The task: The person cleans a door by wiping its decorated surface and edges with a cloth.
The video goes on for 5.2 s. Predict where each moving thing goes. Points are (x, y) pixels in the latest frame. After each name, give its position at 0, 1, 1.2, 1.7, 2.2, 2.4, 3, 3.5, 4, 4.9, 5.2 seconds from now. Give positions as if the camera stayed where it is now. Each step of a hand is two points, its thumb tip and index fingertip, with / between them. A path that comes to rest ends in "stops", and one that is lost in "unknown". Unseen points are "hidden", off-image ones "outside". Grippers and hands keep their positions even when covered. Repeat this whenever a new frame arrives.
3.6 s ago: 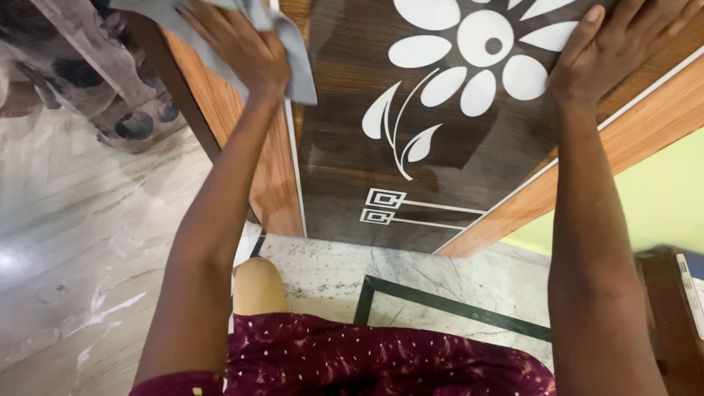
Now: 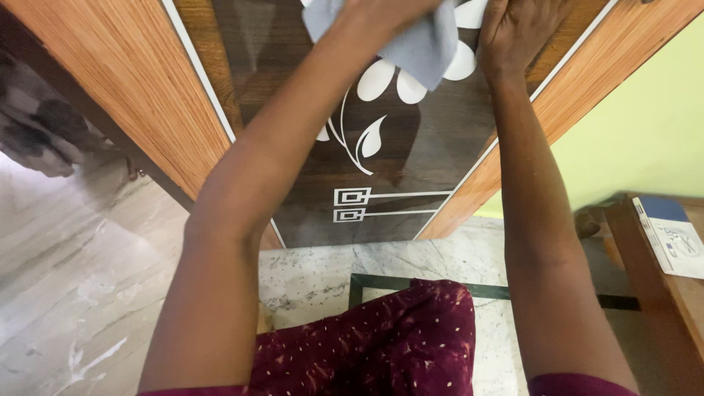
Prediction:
grey cleaning cloth: hidden (345, 61) (404, 31) (442, 32) (496, 9) outside outside (319, 4) (532, 25) (302, 4) (203, 6)

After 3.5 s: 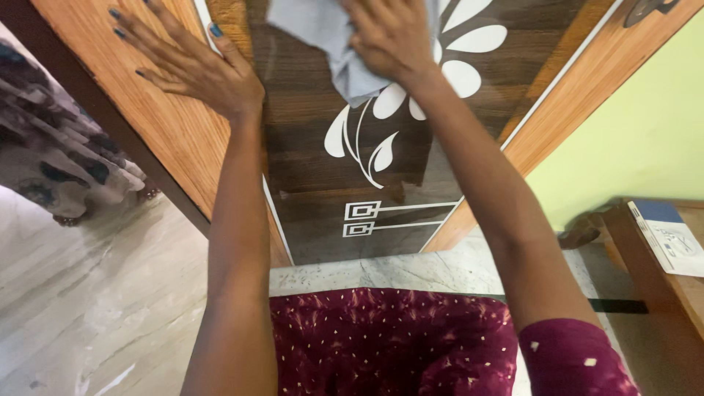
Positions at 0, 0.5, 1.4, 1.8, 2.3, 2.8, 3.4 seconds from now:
grey cleaning cloth: (347, 38) (539, 51) (331, 39) (239, 43) (395, 51) (529, 57) (520, 98)
left hand: (210, 38)/(152, 13) (208, 40)/(143, 8) (209, 42)/(147, 12) (211, 37)/(128, 37) (207, 42)/(154, 20) (209, 45)/(158, 24) (208, 44)/(156, 26)
right hand: (362, 26)/outside (569, 38)/outside (313, 39)/(300, 7) (227, 41)/(198, 7) unknown

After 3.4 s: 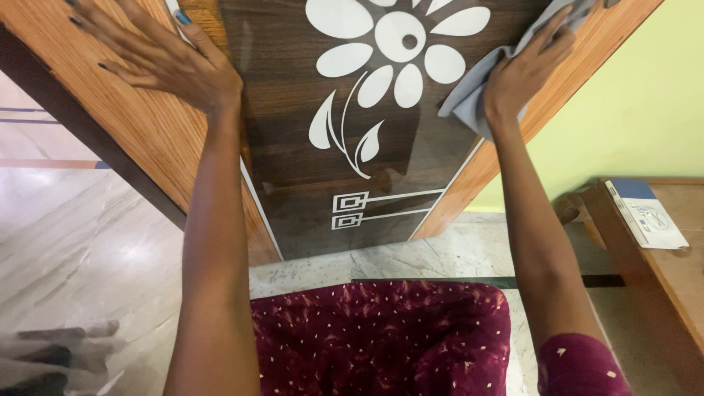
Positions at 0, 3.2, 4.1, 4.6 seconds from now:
grey cleaning cloth: (508, 77) hidden (448, 112) (350, 104)
left hand: (183, 27)/(124, 7) (169, 57)/(143, 8) (165, 57)/(136, 15) (170, 54)/(139, 18)

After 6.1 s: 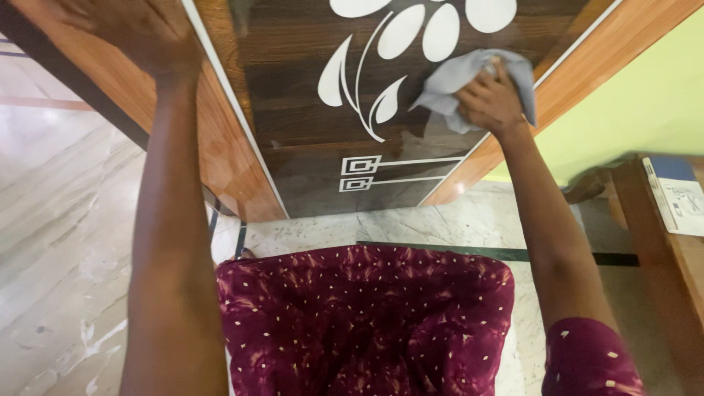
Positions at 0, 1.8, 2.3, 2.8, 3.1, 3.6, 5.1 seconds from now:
grey cleaning cloth: (479, 88) (292, 149) (342, 116) (483, 90) (479, 78) (357, 99) (510, 10)
right hand: (459, 103)/(452, 89) (294, 165)/(278, 151) (337, 121)/(330, 107) (463, 96)/(491, 77) (443, 84)/(474, 66) (334, 119)/(335, 99) (471, 4)/outside

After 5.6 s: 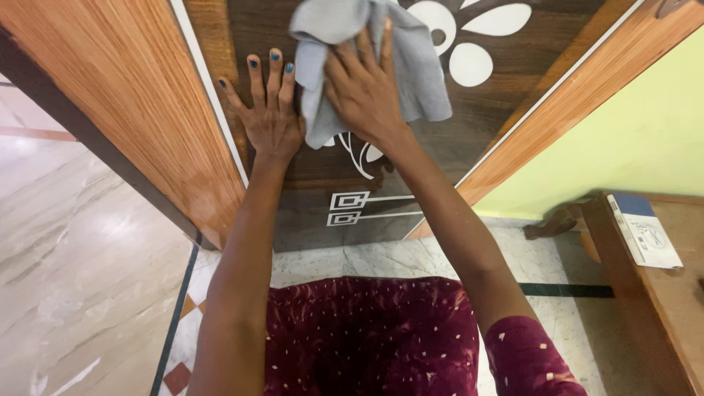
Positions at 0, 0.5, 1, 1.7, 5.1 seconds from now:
grey cleaning cloth: (365, 68) (431, 28) (565, 48) (450, 29) hidden
right hand: (326, 83)/(329, 58) outside (556, 37)/(580, 25) (434, 4)/outside unknown

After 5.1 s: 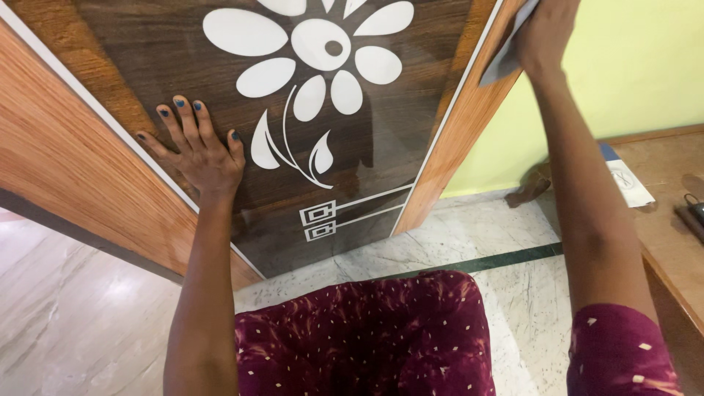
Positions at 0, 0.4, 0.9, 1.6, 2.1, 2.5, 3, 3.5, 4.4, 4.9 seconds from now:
grey cleaning cloth: hidden (469, 41) (373, 33) (117, 62) (350, 25) (476, 40) (521, 49) (474, 65) (260, 75) (171, 107)
left hand: (229, 133)/(199, 104) (228, 128)/(199, 101) (235, 124)/(210, 98) (242, 123)/(215, 100) (233, 122)/(208, 95) (232, 124)/(205, 95) (232, 125)/(204, 97) (231, 124)/(204, 97) (281, 156)/(281, 129) (283, 169)/(288, 139)

